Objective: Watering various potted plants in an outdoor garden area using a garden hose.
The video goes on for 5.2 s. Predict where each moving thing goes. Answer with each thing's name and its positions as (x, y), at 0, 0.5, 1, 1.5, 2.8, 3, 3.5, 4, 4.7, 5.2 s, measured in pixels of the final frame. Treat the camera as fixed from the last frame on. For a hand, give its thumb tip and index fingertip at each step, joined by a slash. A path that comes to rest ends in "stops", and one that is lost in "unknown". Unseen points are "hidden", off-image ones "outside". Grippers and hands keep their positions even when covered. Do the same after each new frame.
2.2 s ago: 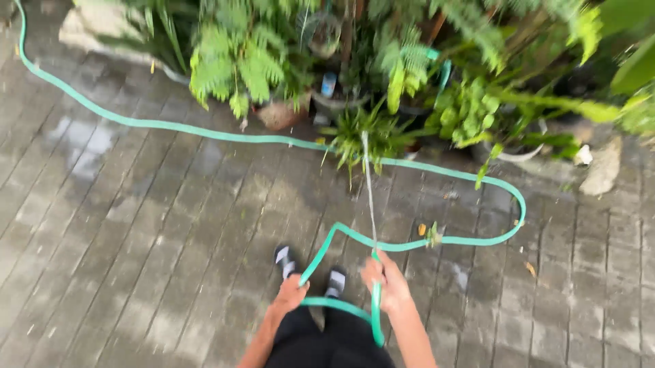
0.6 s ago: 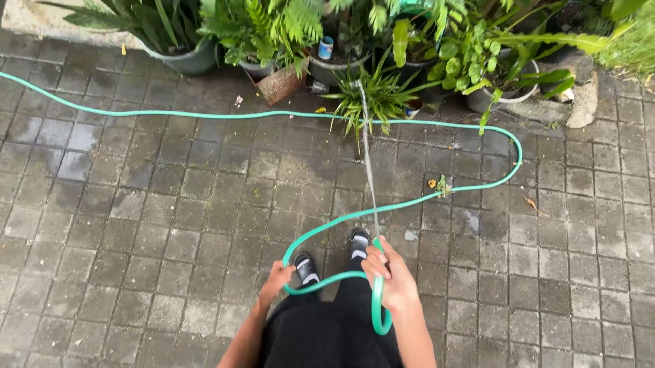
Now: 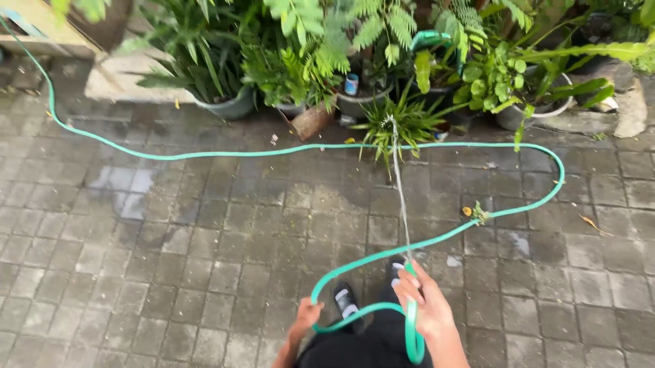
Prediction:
green garden hose: (374, 257) (380, 249) (377, 253) (379, 251) (394, 249) (399, 243) (420, 226) (450, 213) (458, 220) (448, 224)
left hand: (322, 304)/(319, 308) (322, 301)/(317, 304) (322, 300)/(317, 303) (321, 300)/(316, 302) (329, 304)/(324, 309) (333, 301)/(329, 307) (355, 261)/(352, 270) (385, 238)/(385, 248) (378, 248)/(382, 257) (363, 249)/(369, 255)
right hand: (414, 263)/(418, 281) (410, 270)/(410, 285) (407, 271)/(409, 286) (406, 273)/(408, 288) (426, 273)/(428, 288) (439, 263)/(440, 275) (461, 220)/(471, 237) (505, 211)/(515, 225) (544, 221)/(548, 232) (537, 217)/(546, 230)

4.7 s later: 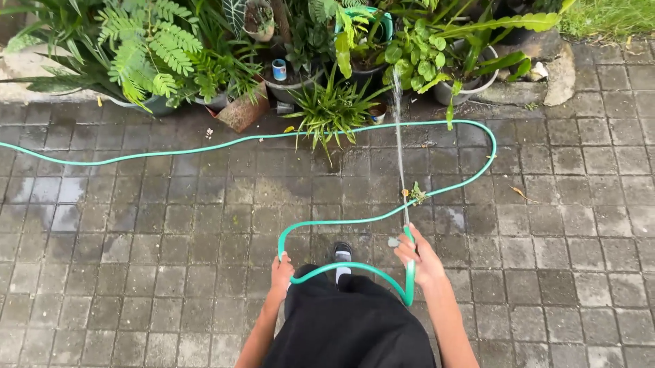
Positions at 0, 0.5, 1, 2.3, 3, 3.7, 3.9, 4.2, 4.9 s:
green garden hose: (348, 222) (341, 226) (341, 228) (352, 278) (352, 310) (378, 295) (382, 297) (383, 294) (372, 262)
left hand: (285, 252)/(290, 260) (275, 252)/(282, 258) (282, 247)/(290, 252) (300, 350)/(309, 354) outside (315, 355)/(314, 358) (312, 347)/(312, 352) (318, 341)/(318, 343) (313, 263)/(310, 270)
right hand: (410, 224)/(410, 236) (400, 222)/(404, 236) (411, 227)/(411, 233) (453, 310)/(453, 319) (472, 348)/(474, 360) (469, 367)/outside (473, 356)/outside (471, 334)/(470, 345) (451, 268)/(453, 280)

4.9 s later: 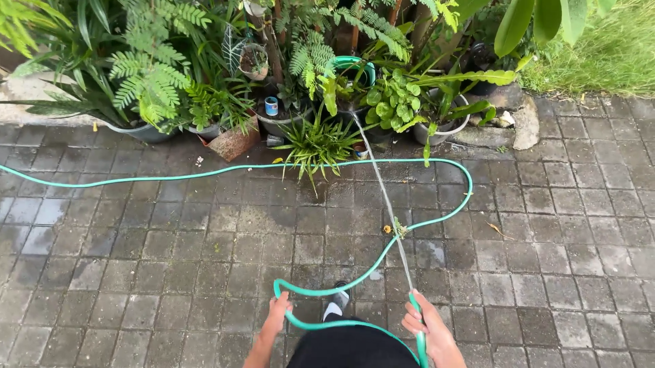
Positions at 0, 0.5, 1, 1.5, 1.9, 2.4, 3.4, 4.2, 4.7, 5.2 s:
green garden hose: (343, 288) (346, 264) (341, 267) (337, 270) (335, 273) (333, 282) (316, 328) (321, 330) (312, 316) (306, 284)
left hand: (287, 292)/(284, 299) (287, 275)/(284, 279) (279, 278)/(275, 281) (272, 279)/(269, 283) (273, 284)/(270, 289) (289, 313)/(287, 319) outside outside outside (244, 323)/(246, 328)
right hand: (414, 291)/(415, 303) (413, 283)/(416, 299) (407, 276)/(409, 290) (403, 282)/(404, 293) (400, 285)/(402, 297) (389, 301)/(389, 315) outside outside (371, 329)/(366, 338) (357, 271)/(359, 285)

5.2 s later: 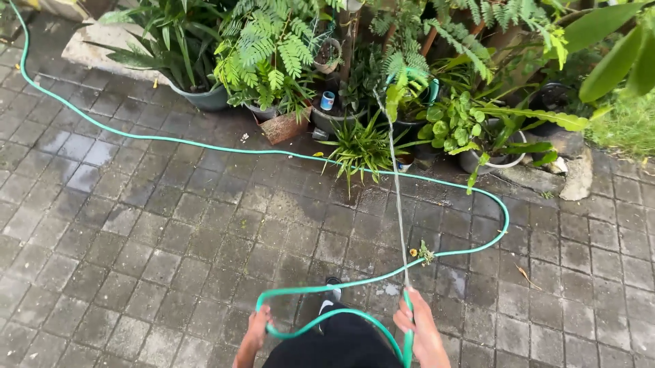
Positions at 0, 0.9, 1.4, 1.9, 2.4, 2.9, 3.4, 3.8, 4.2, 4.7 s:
green garden hose: (343, 285) (319, 268) (306, 275) (300, 291) (304, 285) (305, 289) (318, 281) (313, 295) (311, 293) (310, 301)
left hand: (267, 306)/(268, 312) (265, 297)/(260, 304) (249, 306)/(248, 310) (244, 321)/(240, 323) (243, 321)/(243, 322) (243, 316)/(244, 318) (263, 313)/(260, 315) (255, 317)/(251, 319) (252, 321)/(248, 324) (247, 330)/(246, 334)
right hand: (409, 288)/(408, 302) (390, 267)/(390, 281) (372, 294)/(369, 307) (366, 312)/(363, 326) (362, 320)/(358, 332) (363, 318)/(359, 331) (362, 319)/(360, 333) (364, 315)/(362, 330) (368, 315)/(365, 327) (365, 329)/(361, 344)

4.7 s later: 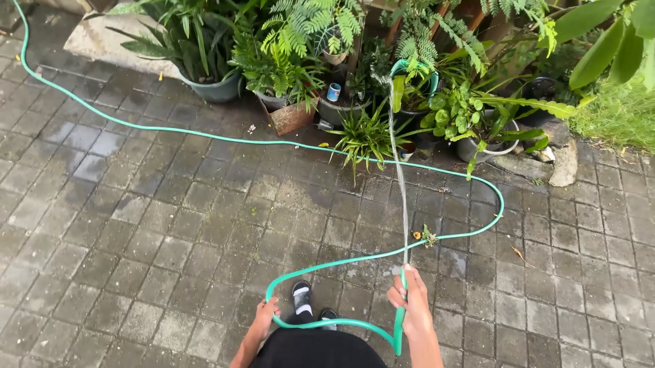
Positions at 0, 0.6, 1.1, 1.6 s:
green garden hose: (343, 262) (349, 270) (346, 283) (350, 293)
left hand: (278, 299)/(276, 303) (281, 307)/(280, 310) (284, 321)/(277, 330) (288, 325)/(283, 333)
right hand: (407, 268)/(404, 280) (409, 286)/(405, 295) (407, 305)/(409, 319) (418, 315)/(417, 326)

